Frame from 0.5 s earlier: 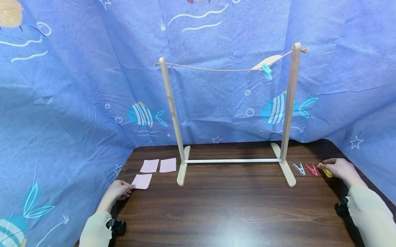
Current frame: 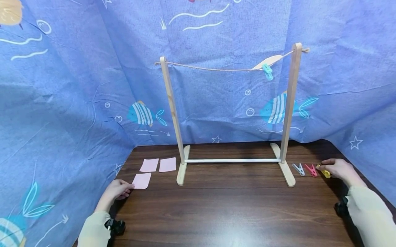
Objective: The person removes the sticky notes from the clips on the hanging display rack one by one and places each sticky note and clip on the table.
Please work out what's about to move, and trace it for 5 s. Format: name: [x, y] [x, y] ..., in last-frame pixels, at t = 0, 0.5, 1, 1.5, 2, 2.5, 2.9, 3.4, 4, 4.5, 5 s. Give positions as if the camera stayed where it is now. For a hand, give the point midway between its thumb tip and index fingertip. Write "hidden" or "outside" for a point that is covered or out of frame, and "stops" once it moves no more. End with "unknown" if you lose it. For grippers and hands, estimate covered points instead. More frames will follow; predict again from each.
pink sticky note: [267, 62] [267, 62] [267, 62] [267, 62] [267, 62] [267, 62] [267, 62] [267, 62] [258, 71] [264, 80] [265, 81]
teal clothespin: [268, 72] [268, 72] [268, 72] [268, 72] [268, 72] [268, 72] [268, 72] [268, 72] [267, 65] [265, 58] [266, 59]
left hand: [130, 189] [132, 181] [152, 154] [177, 137] [194, 121] [208, 99] [228, 88] [242, 89] [241, 88] [249, 84] [259, 87]

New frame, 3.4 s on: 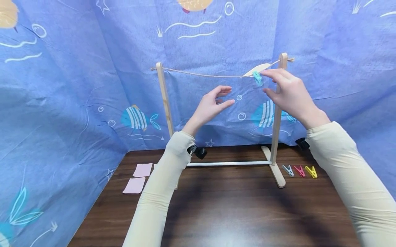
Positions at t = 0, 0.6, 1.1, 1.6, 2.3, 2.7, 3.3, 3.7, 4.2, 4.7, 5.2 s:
pink sticky note: [257, 69] [248, 78] [254, 86] [255, 86] [257, 89] [258, 91] [254, 95] [240, 101] [209, 105] [182, 124] [162, 138]
teal clothespin: [258, 78] [256, 72] [255, 66] [256, 66] [257, 69] [256, 69] [260, 64] [269, 71] [287, 82] [307, 101] [312, 127]
left hand: [235, 93] [234, 93] [240, 89] [249, 92] [249, 94] [250, 96] [245, 100] [231, 105] [200, 110] [174, 121] [152, 137]
right hand: [264, 80] [256, 71] [255, 59] [257, 57] [258, 60] [257, 59] [262, 55] [270, 62] [289, 77] [307, 99] [313, 125]

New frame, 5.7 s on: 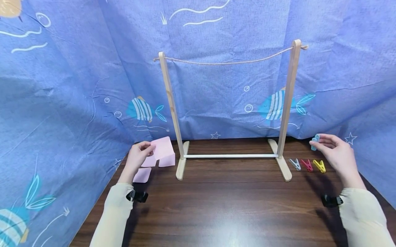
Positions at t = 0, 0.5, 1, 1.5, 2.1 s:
pink sticky note: [161, 148] [163, 159] [163, 167] [163, 172] [161, 176]
teal clothespin: [315, 143] [308, 159] [299, 171] [300, 174] [302, 177]
left hand: [153, 146] [155, 156] [156, 164] [157, 169] [156, 172]
right hand: [317, 139] [310, 155] [300, 167] unknown

